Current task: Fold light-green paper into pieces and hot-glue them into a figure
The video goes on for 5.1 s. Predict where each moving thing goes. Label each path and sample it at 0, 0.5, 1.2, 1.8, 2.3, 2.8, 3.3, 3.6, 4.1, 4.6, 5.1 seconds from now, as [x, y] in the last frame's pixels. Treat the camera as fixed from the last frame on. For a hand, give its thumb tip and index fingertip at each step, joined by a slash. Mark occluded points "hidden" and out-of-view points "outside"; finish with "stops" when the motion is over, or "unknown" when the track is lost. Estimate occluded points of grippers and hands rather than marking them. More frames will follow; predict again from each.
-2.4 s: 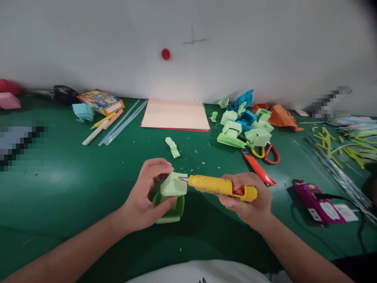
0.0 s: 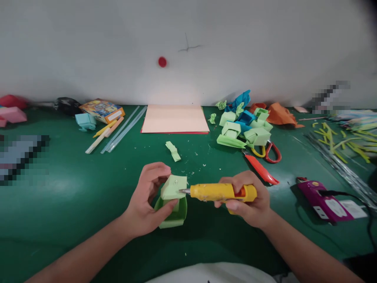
light-green folded paper figure: [173, 200] [173, 200] [169, 191] [171, 192] [170, 192] [166, 190] [168, 196] [168, 194] [180, 202] [185, 204] [189, 207]
yellow hot glue gun: [220, 193] [240, 178] [247, 171] [218, 168] [205, 170] [210, 176] stops
small light-green folded paper strip (feet): [173, 151] [173, 151] [173, 151] [173, 151] [173, 151] [163, 151] [159, 155] [177, 147] [214, 167] [205, 181] [201, 187]
left hand: [175, 198]/[171, 173] [174, 196]/[169, 171] [167, 181]/[161, 165] [169, 189]/[165, 170] [170, 190]/[165, 169] [165, 188]/[162, 168] [168, 194]/[164, 172] [169, 190]/[164, 169] [185, 201]/[176, 172] [190, 204]/[185, 176] [193, 204]/[187, 174]
right hand: [226, 202]/[236, 194] [237, 185]/[243, 169] [227, 178]/[243, 161] [215, 178]/[217, 163] [198, 166]/[196, 157] [170, 154]/[173, 154] [165, 150]/[164, 153] [183, 146]/[181, 150] [216, 165]/[214, 164] [207, 178]/[213, 176] [205, 181]/[215, 182]

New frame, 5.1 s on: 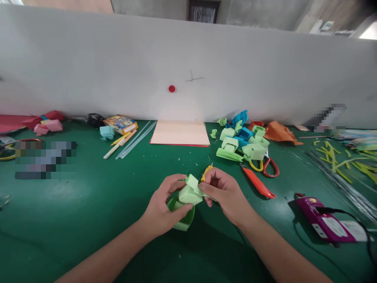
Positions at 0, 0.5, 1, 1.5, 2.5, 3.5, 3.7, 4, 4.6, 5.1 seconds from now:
light-green folded paper figure: [185, 207] [184, 208] [183, 209] [181, 209] [179, 211] [179, 217] [179, 218] [179, 217] [177, 216] [179, 213]
small light-green folded paper strip (feet): [194, 186] [192, 191] [189, 192] [187, 192] [185, 202] [185, 207] [186, 208] [185, 206] [186, 203] [186, 202]
left hand: [189, 205]/[185, 178] [186, 204]/[185, 179] [186, 203]/[185, 180] [184, 202]/[184, 181] [177, 209]/[188, 189] [183, 215]/[190, 193] [183, 215]/[189, 195] [181, 213]/[187, 194] [177, 228]/[175, 176] [165, 230]/[182, 187]
right hand: [198, 183]/[208, 186] [193, 189]/[200, 189] [194, 192]/[200, 194] [192, 192]/[198, 194] [186, 204]/[182, 188] [186, 207]/[183, 192] [186, 208]/[183, 192] [187, 206]/[184, 191] [189, 205]/[186, 190] [192, 202]/[188, 185]

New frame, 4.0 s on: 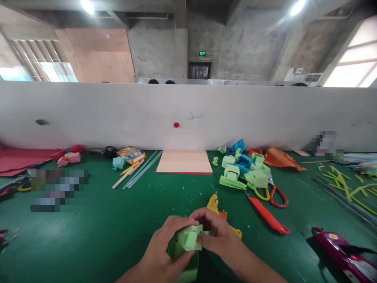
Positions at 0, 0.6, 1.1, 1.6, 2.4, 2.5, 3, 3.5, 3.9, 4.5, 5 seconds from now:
light-green folded paper figure: [186, 252] [184, 250] [186, 248] [184, 226] [187, 229] [187, 230] [188, 226] [189, 227] [184, 226] [185, 215] [186, 217]
yellow hot glue gun: [217, 209] [217, 209] [217, 209] [217, 209] [217, 209] [217, 209] [217, 209] [217, 209] [217, 209] [219, 214] [234, 215]
small light-green folded paper strip (feet): [191, 237] [193, 234] [192, 233] [191, 230] [196, 249] [196, 248] [188, 239] [194, 238] [198, 238] [191, 235] [191, 233]
left hand: [188, 248]/[193, 224] [185, 268]/[181, 205] [171, 272]/[188, 218] [175, 240]/[179, 202] [182, 263]/[177, 205] [185, 269]/[178, 204] [180, 239]/[181, 204] [179, 236]/[184, 206] [176, 232]/[179, 206] [185, 234]/[177, 198] [183, 230]/[177, 199]
right hand: [193, 238]/[191, 222] [195, 237]/[193, 220] [199, 234]/[194, 215] [198, 230]/[194, 219] [199, 236]/[201, 202] [199, 236]/[200, 203] [200, 241]/[194, 208] [199, 243]/[188, 214] [206, 245]/[193, 209] [237, 232]/[226, 208] [244, 230]/[235, 201]

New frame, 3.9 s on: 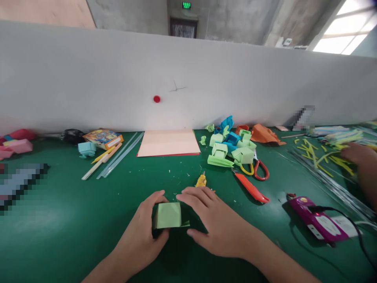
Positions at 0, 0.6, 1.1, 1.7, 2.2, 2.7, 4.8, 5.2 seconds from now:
light-green folded paper figure: [168, 215] [170, 203] [171, 205] [165, 205] [173, 202] [172, 207] [174, 209] [174, 210]
yellow hot glue gun: [201, 182] [206, 199] [221, 196] [221, 202] stops
small light-green folded paper strip (feet): [184, 225] [177, 222] [177, 221] [168, 216] [175, 213] [174, 219] [177, 221] [178, 222]
cream-white marker pen: [94, 168] [94, 168] [94, 168] [94, 168] [94, 168] [98, 162] [140, 185] [140, 185]
left hand: [160, 222]/[162, 196] [171, 222]/[159, 187] [168, 218]/[160, 188] [160, 212]/[151, 186] [119, 176]/[117, 168] [99, 164]/[96, 165] unknown
right hand: [193, 233]/[177, 199] [222, 211]/[212, 190] [229, 208]/[222, 183] [165, 227]/[169, 183] [182, 209]/[180, 176] [182, 223]/[180, 189] stops

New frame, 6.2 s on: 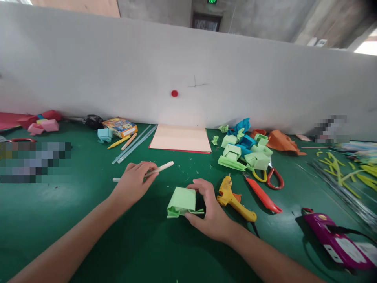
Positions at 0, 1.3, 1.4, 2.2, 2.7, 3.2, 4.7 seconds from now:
light-green folded paper figure: [182, 201] [183, 225] [184, 225] [184, 226] [185, 225] [186, 226] [190, 227]
small light-green folded paper strip (feet): [184, 213] [184, 256] [185, 256] [185, 256] [186, 256] [186, 257] [192, 260]
cream-white marker pen: [160, 168] [206, 191] [216, 185] [207, 223] [209, 221] [215, 220] [219, 223]
left hand: [157, 174]/[156, 174] [176, 205]/[183, 188] [176, 210]/[182, 186] [182, 223]/[188, 197] [183, 222]/[188, 197] [183, 221]/[188, 197] [183, 218]/[191, 201]
right hand: [189, 215]/[193, 184] [212, 188]/[198, 187] [221, 184]/[207, 182] [200, 223]/[201, 228] [201, 220]/[203, 225] [205, 218]/[207, 222] [206, 220]/[211, 226]

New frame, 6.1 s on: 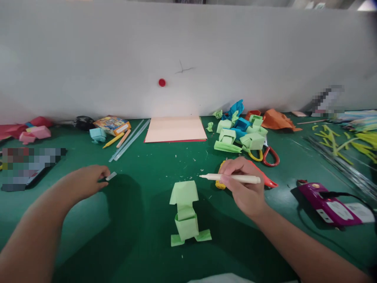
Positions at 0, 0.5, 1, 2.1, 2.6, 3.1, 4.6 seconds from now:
light-green folded paper figure: [186, 210] [186, 210] [186, 210] [185, 211] [187, 217] [178, 198] [181, 200]
small light-green folded paper strip (feet): [191, 238] [191, 238] [191, 238] [190, 240] [198, 246] [194, 221] [190, 219]
cream-white marker pen: [231, 178] [228, 179] [213, 190] [138, 156] [142, 161] stops
small translucent marker cap: [111, 176] [127, 181] [170, 186] [126, 162] [136, 171] stops
left hand: [107, 179]/[107, 179] [127, 180]/[127, 183] [167, 190]/[168, 188] [130, 162]/[130, 161] [174, 218]/[183, 183] [171, 196]/[174, 180] [173, 207]/[185, 181]
right hand: [222, 176]/[226, 178] [219, 177]/[223, 179] [205, 195]/[210, 191] [185, 206]/[189, 173] [189, 209]/[183, 179] [190, 235]/[187, 177] [189, 212]/[184, 178]

